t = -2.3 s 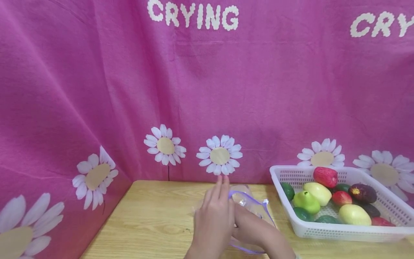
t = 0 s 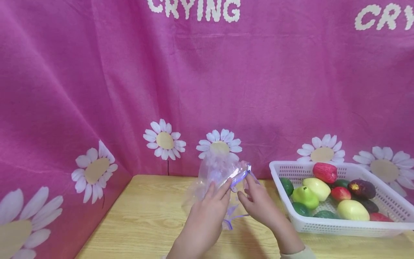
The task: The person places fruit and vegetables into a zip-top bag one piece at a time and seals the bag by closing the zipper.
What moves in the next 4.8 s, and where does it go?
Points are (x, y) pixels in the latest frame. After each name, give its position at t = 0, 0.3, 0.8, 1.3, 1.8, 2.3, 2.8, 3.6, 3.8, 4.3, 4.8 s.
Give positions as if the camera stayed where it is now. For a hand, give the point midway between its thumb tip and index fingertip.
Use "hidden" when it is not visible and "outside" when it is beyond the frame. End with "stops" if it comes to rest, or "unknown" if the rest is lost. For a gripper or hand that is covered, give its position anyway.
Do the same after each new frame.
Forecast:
clear zip-top bag with purple zipper: (217, 180) (221, 184) (212, 192) (225, 198) (225, 196) (221, 191) (221, 190) (218, 191) (218, 190) (221, 185) (222, 185)
light green pear: (306, 198) (306, 198) (306, 198) (306, 198) (306, 198) (298, 193) (292, 180) (241, 196) (241, 197) (234, 199) hidden
left hand: (224, 198) (224, 185) (227, 177) (234, 188) (232, 185) (229, 181) (228, 179) (229, 177) (228, 174) (227, 169) (227, 170)
right hand: (240, 179) (237, 180) (239, 183) (253, 187) (298, 181) (299, 183) (299, 164) (241, 183) (240, 183) (237, 190) (237, 191)

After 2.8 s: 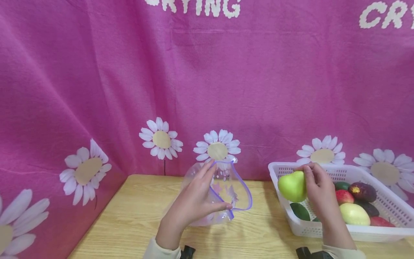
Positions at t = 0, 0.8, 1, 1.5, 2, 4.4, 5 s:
clear zip-top bag with purple zipper: (218, 193) (215, 193) (215, 192) (219, 187) (219, 187) (226, 187) (223, 187)
light green pear: (293, 186) (238, 205) (238, 206) (230, 207) hidden hidden hidden
smooth dark green lime: (299, 212) (299, 212) (299, 212) (299, 212) (299, 212) hidden (292, 176)
left hand: (226, 181) (227, 179) (226, 176) (224, 171) stops
right hand: (299, 166) (239, 185) (238, 185) (235, 192) (235, 194) unknown

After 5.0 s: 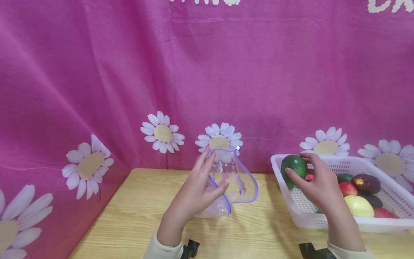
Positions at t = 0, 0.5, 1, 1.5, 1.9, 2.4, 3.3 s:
smooth dark green lime: (294, 169) (239, 183) (245, 184) (244, 187) (245, 187) (226, 193) hidden
right hand: (289, 163) (241, 176) (241, 177) (238, 180) (239, 180) stops

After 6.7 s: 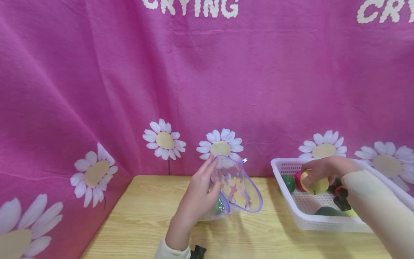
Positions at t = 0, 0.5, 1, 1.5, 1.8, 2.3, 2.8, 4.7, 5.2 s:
clear zip-top bag with purple zipper: (228, 188) (230, 191) (223, 191) (218, 190) (217, 190) (216, 187) (218, 187) (223, 191) (222, 191)
smooth dark green lime: (219, 205) (222, 202) hidden hidden hidden hidden (212, 185) (217, 188) (217, 188)
yellow lemon: (314, 181) (270, 175) (238, 184) (233, 178) (233, 179) (207, 206) (210, 204) stops
left hand: (222, 167) (221, 167) (221, 170) (215, 168) (213, 168) stops
right hand: (302, 178) (262, 172) (233, 182) (230, 178) (229, 179) (235, 176) (236, 175) unknown

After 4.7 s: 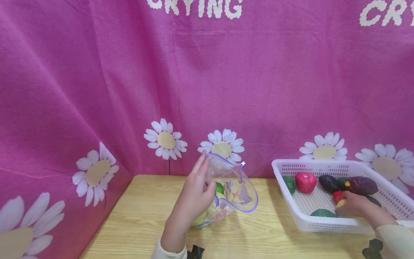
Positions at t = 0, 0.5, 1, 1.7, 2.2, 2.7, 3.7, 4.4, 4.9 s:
clear zip-top bag with purple zipper: (224, 191) (224, 192) (223, 191) (223, 192) (221, 197) (221, 195) (218, 198) (216, 194) (214, 191)
light green pear: (201, 218) (200, 218) (200, 218) (200, 218) (201, 219) (200, 222) (195, 225) stops
smooth dark green lime: (219, 189) (218, 189) (218, 188) (218, 188) (218, 188) (217, 188) hidden (211, 185) hidden
yellow lemon: hidden hidden hidden (266, 176) (229, 187) (231, 188) hidden (219, 189) (213, 183)

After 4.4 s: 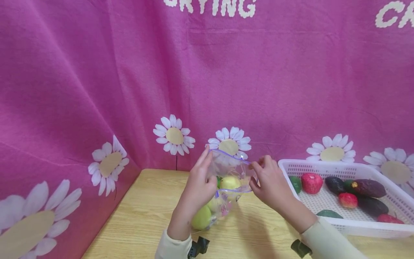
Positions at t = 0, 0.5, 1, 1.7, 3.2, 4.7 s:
light green pear: (202, 217) (204, 218) (209, 225) (218, 220) (217, 218) (214, 220)
yellow lemon: (230, 185) (223, 179) (222, 181) (227, 181) (228, 182) (226, 190)
bumpy green avocado: (330, 215) (330, 215) (330, 215) hidden hidden (224, 168)
right hand: (251, 172) (235, 158) (237, 151) (255, 157) unknown

